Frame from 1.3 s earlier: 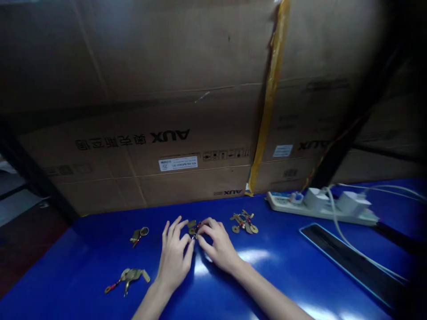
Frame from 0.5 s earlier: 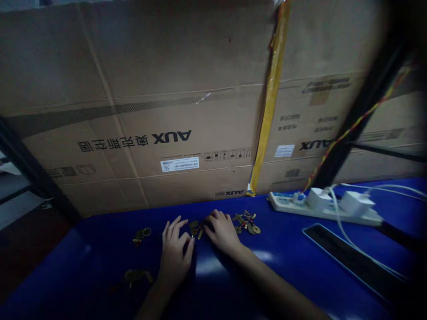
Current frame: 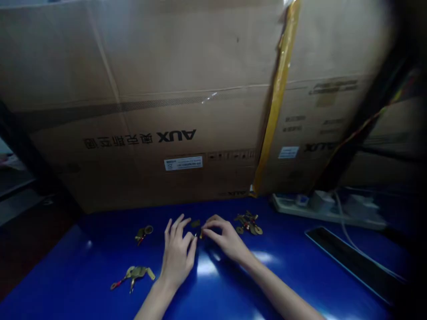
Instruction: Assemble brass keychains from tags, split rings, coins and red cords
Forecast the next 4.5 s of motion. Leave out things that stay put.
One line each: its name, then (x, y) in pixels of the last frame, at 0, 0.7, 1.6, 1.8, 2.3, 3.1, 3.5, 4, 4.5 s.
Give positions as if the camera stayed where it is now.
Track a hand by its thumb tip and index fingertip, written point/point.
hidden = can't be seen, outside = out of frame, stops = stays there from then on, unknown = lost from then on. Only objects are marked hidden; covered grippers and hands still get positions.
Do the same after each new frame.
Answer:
left hand: (193, 237)/(197, 239) (195, 240)/(201, 239) (196, 240)/(204, 239) (196, 240)/(203, 240) (197, 236)/(202, 241) (193, 237)/(199, 236) (188, 231)/(192, 232) (191, 232)/(195, 230) (191, 234)/(196, 232)
right hand: (204, 227)/(202, 231) (203, 232)/(200, 235) (203, 233)/(199, 233) (203, 232)/(200, 234) (203, 232)/(198, 233) (202, 241)/(195, 228) (206, 230)/(205, 228) (202, 231)/(198, 231) (201, 228)/(197, 228)

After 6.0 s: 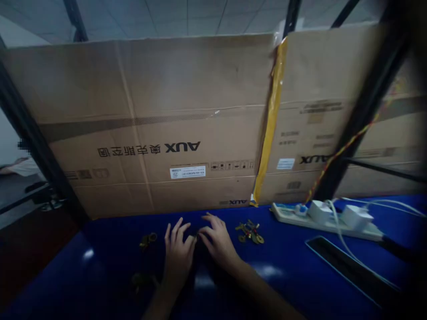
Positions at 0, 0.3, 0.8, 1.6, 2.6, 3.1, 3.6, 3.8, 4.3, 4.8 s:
split ring keychain with brass charms: (197, 236) (198, 238) (204, 248) (218, 258) hidden hidden hidden hidden hidden hidden
metal split ring: hidden hidden hidden hidden hidden (223, 259) (226, 265) (229, 267) hidden hidden
brass coin with red cord: hidden hidden hidden hidden (228, 275) (220, 267) stops
narrow brass tag: hidden hidden hidden hidden hidden hidden (227, 257) (227, 257) (227, 257) (234, 263)
left hand: (192, 239)/(196, 239) (193, 241)/(199, 241) (203, 247)/(204, 253) (206, 249)/(206, 245) (232, 297)/(234, 262) (175, 264)/(180, 248) (213, 275)/(217, 252) (206, 272)/(210, 256) (151, 291)/(156, 267) (178, 260)/(181, 240)
right hand: (203, 234)/(198, 234) (203, 234)/(198, 234) (207, 248)/(207, 257) (222, 243)/(216, 248) (230, 259)/(225, 256) (229, 264)/(226, 266) (230, 260)/(225, 259) (230, 257)/(229, 261) (232, 249)/(232, 253) (230, 252)/(230, 257)

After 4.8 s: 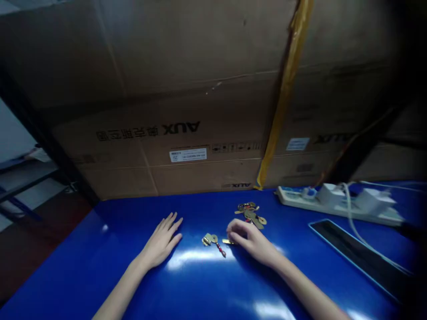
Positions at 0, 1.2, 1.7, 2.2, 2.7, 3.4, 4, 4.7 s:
narrow brass tag: (228, 241) (204, 221) (208, 216) (212, 212) (216, 215) (211, 220) hidden hidden
left hand: (180, 236)/(183, 219) (203, 221)/(205, 224) (210, 224)/(212, 227) (220, 241)/(219, 249) (197, 216)/(199, 221) (203, 227)/(208, 227) (196, 221)/(200, 219) (202, 227)/(207, 226)
right hand: (229, 231)/(229, 235) (207, 228)/(206, 230) (212, 223)/(211, 228) (220, 216)/(220, 218) (219, 217)/(220, 221) (214, 223)/(213, 229) (220, 238)/(214, 238) (216, 223)/(212, 224)

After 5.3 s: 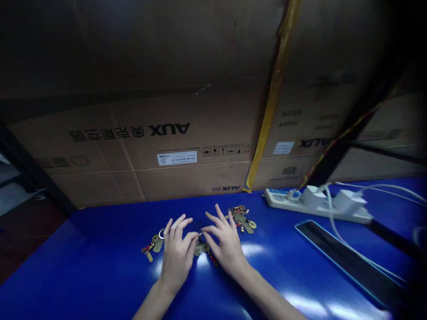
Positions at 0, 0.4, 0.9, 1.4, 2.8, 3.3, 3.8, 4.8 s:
metal split ring: (200, 234) (189, 227) (199, 233) (199, 234) (200, 234) (201, 234) (202, 235) (201, 239)
left hand: (193, 236)/(199, 235) (183, 229)/(188, 227) (191, 234)/(197, 233) (192, 236)/(198, 234) (191, 236)/(198, 234) (194, 237)/(201, 233) (194, 238)/(201, 235) (199, 239)/(200, 243)
right hand: (207, 233)/(202, 232) (198, 252)/(196, 252) (207, 231)/(202, 231) (205, 233)/(201, 232) (207, 230)/(203, 232) (208, 230)/(205, 231) (205, 237)/(203, 221) (205, 237)/(199, 236)

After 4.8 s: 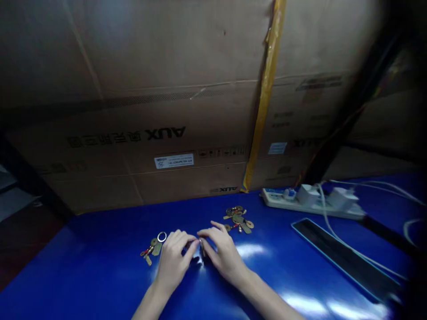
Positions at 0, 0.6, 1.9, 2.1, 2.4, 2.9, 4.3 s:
metal split ring: (199, 241) (201, 242) (212, 226) (240, 208) (231, 212) hidden hidden
metal split ring: (162, 236) (162, 236) (162, 236) (162, 236) (162, 236) (162, 239) (191, 235)
brass coin with red cord: (150, 246) (150, 246) hidden hidden hidden hidden (202, 237)
left hand: (197, 241)/(199, 245) (201, 245)/(203, 253) (176, 225)/(181, 225) (161, 231)/(163, 228) (166, 238)/(167, 235) (161, 233)/(168, 237) (192, 238)/(193, 241)
right hand: (203, 239)/(197, 238) (202, 236)/(198, 244) (219, 221)/(217, 226) (242, 202)/(242, 205) (234, 213)/(236, 215) (176, 241)/(173, 231) (206, 236)/(202, 237)

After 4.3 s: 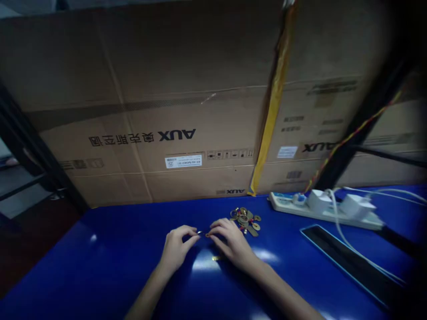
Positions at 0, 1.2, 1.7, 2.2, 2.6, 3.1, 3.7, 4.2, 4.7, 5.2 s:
metal split ring: (198, 233) (204, 239) (200, 234) (202, 236) (206, 239) (205, 240) (200, 236) (204, 239) (208, 243) (204, 240)
brass coin with red cord: (209, 236) hidden (206, 246) (208, 247) (214, 248) (213, 250) (209, 247) (211, 247) (213, 251) (209, 247)
oval brass tag: hidden hidden (223, 250) (218, 250) (215, 236) (211, 241) (215, 242) (218, 243) (212, 245) (205, 248)
left hand: (199, 236)/(200, 239) (202, 242)/(205, 244) (198, 236)/(201, 241) (199, 237)/(201, 242) (203, 242)/(205, 245) (203, 243)/(205, 246) (198, 238)/(201, 244) (201, 242)/(204, 245) (204, 246)/(208, 247) (199, 241)/(203, 242)
right hand: (212, 235)/(208, 236) (212, 245)/(205, 243) (230, 250)/(220, 247) (219, 252)/(217, 252) (218, 237)/(214, 235) (216, 239)/(213, 237) (223, 248)/(217, 241) (222, 239)/(219, 241) (215, 239)/(211, 239) (223, 259)/(219, 252)

